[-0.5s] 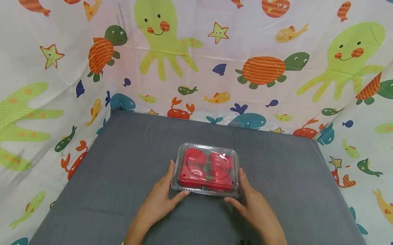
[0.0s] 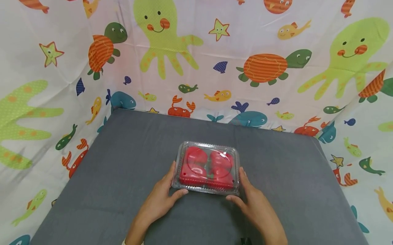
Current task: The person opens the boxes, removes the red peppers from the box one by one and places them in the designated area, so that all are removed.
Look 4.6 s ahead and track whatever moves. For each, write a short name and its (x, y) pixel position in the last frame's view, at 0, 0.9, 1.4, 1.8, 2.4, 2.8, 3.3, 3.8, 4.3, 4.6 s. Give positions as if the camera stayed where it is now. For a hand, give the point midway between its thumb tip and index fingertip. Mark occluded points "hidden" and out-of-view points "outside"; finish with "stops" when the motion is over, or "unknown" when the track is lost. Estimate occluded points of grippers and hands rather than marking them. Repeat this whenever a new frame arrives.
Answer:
clear plastic clamshell box: (207, 167) (207, 168) (207, 167) (207, 166) (207, 164) (210, 164) (209, 164) (209, 160) (209, 157) (209, 156)
left hand: (182, 175) (182, 173) (181, 169) stops

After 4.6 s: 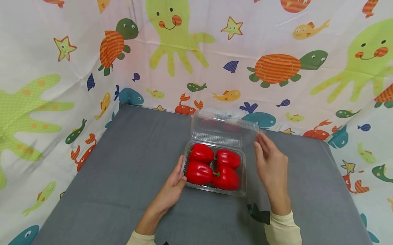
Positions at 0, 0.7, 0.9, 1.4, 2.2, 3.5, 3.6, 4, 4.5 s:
right hand: (258, 138) (253, 133) (251, 133) (249, 134) (244, 136) (239, 141) (239, 142) (238, 145) (237, 153)

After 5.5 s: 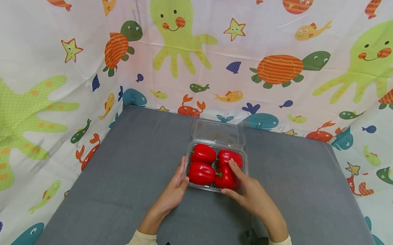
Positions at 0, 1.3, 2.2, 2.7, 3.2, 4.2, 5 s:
red bell pepper: (227, 178) (227, 178) (227, 176) (227, 175) (228, 173) (232, 167) (241, 163)
right hand: (226, 175) (226, 176) (228, 176) (228, 175) (231, 173) (236, 167) (243, 163)

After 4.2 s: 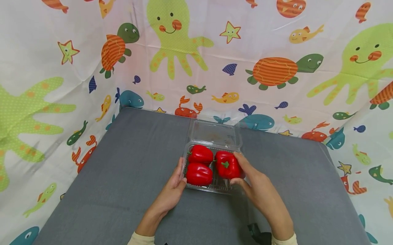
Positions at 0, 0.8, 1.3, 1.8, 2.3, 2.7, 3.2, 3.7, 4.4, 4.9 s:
red bell pepper: (229, 167) (238, 163) (242, 160) (247, 158) (251, 157) (254, 156) stops
right hand: (233, 167) (240, 163) (244, 161) (249, 159) (253, 157) (256, 156) (258, 155) (260, 153) (259, 153) (256, 154)

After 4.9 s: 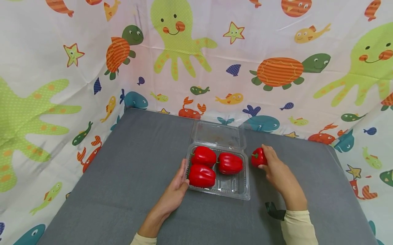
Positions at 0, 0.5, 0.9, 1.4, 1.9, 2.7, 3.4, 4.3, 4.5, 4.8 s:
right hand: (260, 156) (259, 156) (258, 154) (258, 154) (257, 154) (255, 153) (228, 157) (203, 171) (202, 172) (201, 174)

